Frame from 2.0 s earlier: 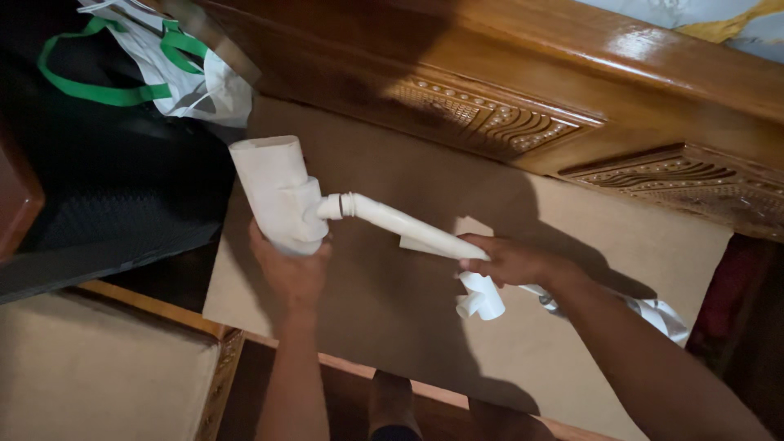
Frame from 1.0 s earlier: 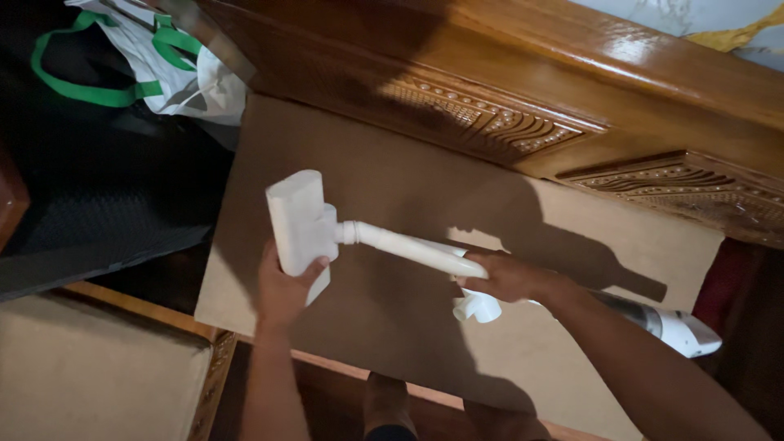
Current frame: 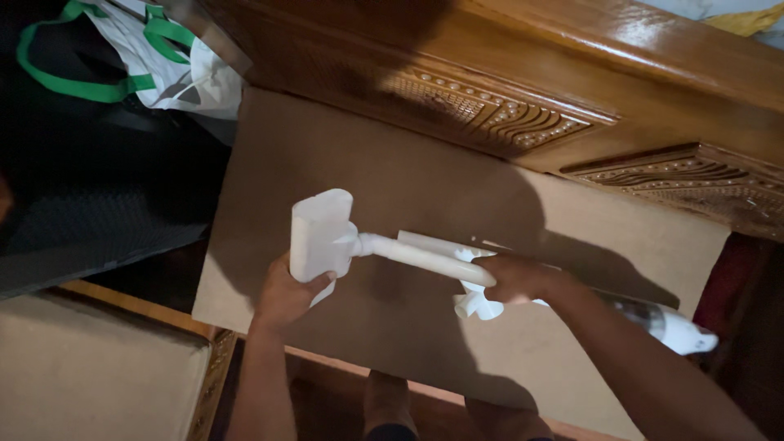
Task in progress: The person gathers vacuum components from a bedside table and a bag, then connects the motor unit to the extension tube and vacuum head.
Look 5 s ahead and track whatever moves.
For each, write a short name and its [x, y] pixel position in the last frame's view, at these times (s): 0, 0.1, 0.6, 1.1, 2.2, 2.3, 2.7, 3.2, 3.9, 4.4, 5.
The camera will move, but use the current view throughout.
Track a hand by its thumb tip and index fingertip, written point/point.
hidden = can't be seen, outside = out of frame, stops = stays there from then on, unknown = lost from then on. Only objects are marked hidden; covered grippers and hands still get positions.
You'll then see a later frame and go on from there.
white stick vacuum with floor head: [480, 276] [479, 276] [519, 289] [526, 279] [528, 276] [530, 279] [505, 272] stops
white extension tube: [466, 252] [466, 252] [466, 252] [466, 252] [466, 252] [466, 252] [466, 252] [441, 315] [383, 290] stops
small white brush nozzle: [478, 304] [478, 304] [478, 304] [478, 304] [478, 304] [478, 304] [486, 346] [515, 345] [286, 333] outside outside
left hand: [333, 276]/[322, 253] [335, 277]/[325, 255] [347, 281]/[339, 259] [348, 285]/[342, 260] [348, 236]/[327, 212] [348, 234]/[330, 205] [403, 265]/[399, 240] [426, 309]/[430, 293] [349, 301]/[352, 299] [174, 121]/[156, 97] [158, 98]/[140, 80]
right hand: [485, 295]/[467, 270] [485, 293]/[468, 267] [426, 277]/[435, 256] [434, 277]/[433, 250] [455, 252]/[452, 228] [479, 268]/[477, 258] [466, 355]/[491, 312] [491, 355]/[504, 301] [360, 288]/[363, 270] [112, 89]/[136, 85] [58, 21]/[75, 21]

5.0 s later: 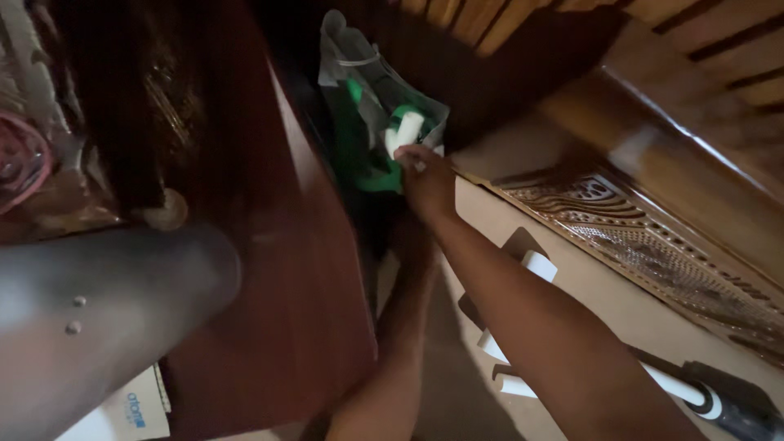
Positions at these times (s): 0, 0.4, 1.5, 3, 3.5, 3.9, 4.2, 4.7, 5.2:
white stick vacuum with floor head: [680, 390] [680, 390] [701, 383] outside outside outside outside outside hidden
white extension tube: [517, 386] [517, 386] [566, 387] [602, 420] outside outside outside outside outside
left hand: [438, 209]/[423, 194] [441, 216]/[429, 202] [600, 410]/[612, 386] outside outside outside outside unknown
right hand: [399, 156]/[400, 153] [403, 165]/[390, 131] [739, 420]/[764, 397] outside outside outside outside unknown

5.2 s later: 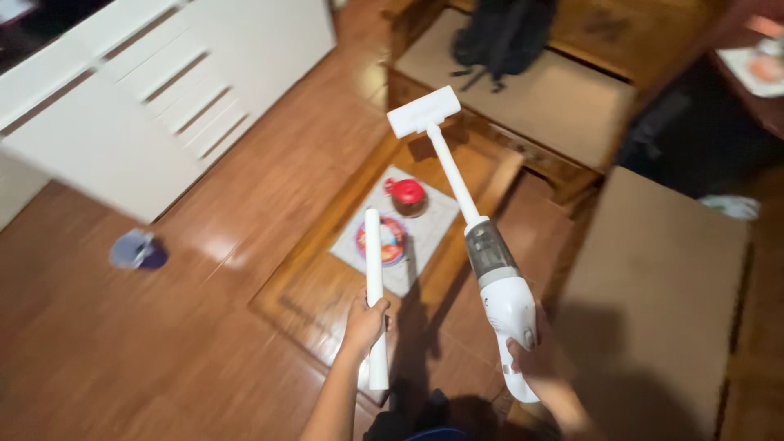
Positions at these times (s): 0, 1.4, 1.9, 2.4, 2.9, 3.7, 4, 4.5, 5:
white stick vacuum with floor head: [477, 225] [336, 143] [332, 142] [383, 167] [444, 199] [471, 203] [469, 192] stops
white extension tube: [375, 298] [286, 198] [275, 195] [289, 184] [360, 209] [415, 256] [438, 260] [439, 239] [435, 246]
left hand: [386, 300]/[379, 287] [284, 194]/[288, 196] [273, 187]/[277, 188] [291, 176]/[297, 178] [361, 203]/[363, 207] [416, 251]/[417, 255] [441, 257]/[445, 264] [442, 234]/[441, 238] [438, 242]/[441, 249]
right hand: [509, 340]/[538, 304] [371, 160]/[371, 152] [355, 149]/[360, 130] [386, 168]/[399, 151] [452, 206]/[462, 180] [476, 188]/[467, 177] [463, 179]/[462, 171] [474, 170]/[473, 168] [476, 168]/[477, 164]

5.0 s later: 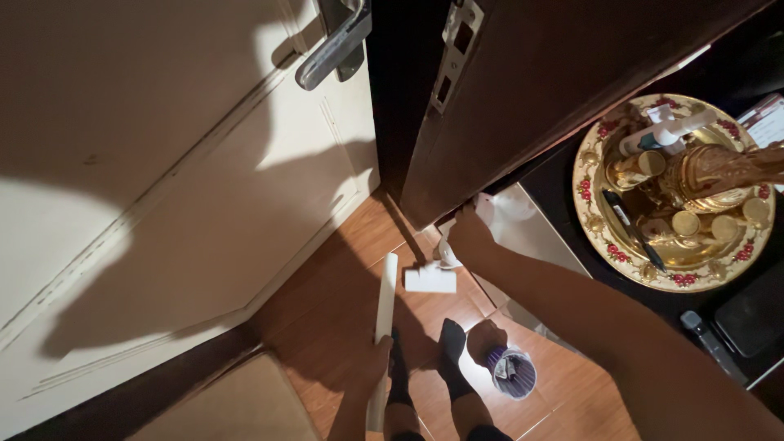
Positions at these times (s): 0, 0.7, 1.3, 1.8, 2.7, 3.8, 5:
white stick vacuum with floor head: [447, 251] [444, 264] [440, 248] [438, 248] [420, 109] stops
white extension tube: [382, 339] [373, 349] [366, 341] [368, 335] [359, 304] [429, 226] [420, 241]
left hand: [387, 337]/[390, 341] [378, 349]/[380, 345] [372, 340]/[370, 332] [375, 336]/[374, 339] [366, 310]/[361, 297] [371, 207]/[372, 194] [336, 208]/[344, 204]
right hand: [464, 247]/[466, 240] [461, 259]/[466, 249] [461, 230]/[458, 216] [462, 231]/[454, 214] [367, 353]/[371, 310] [431, 241]/[439, 228] [413, 241]/[427, 241]

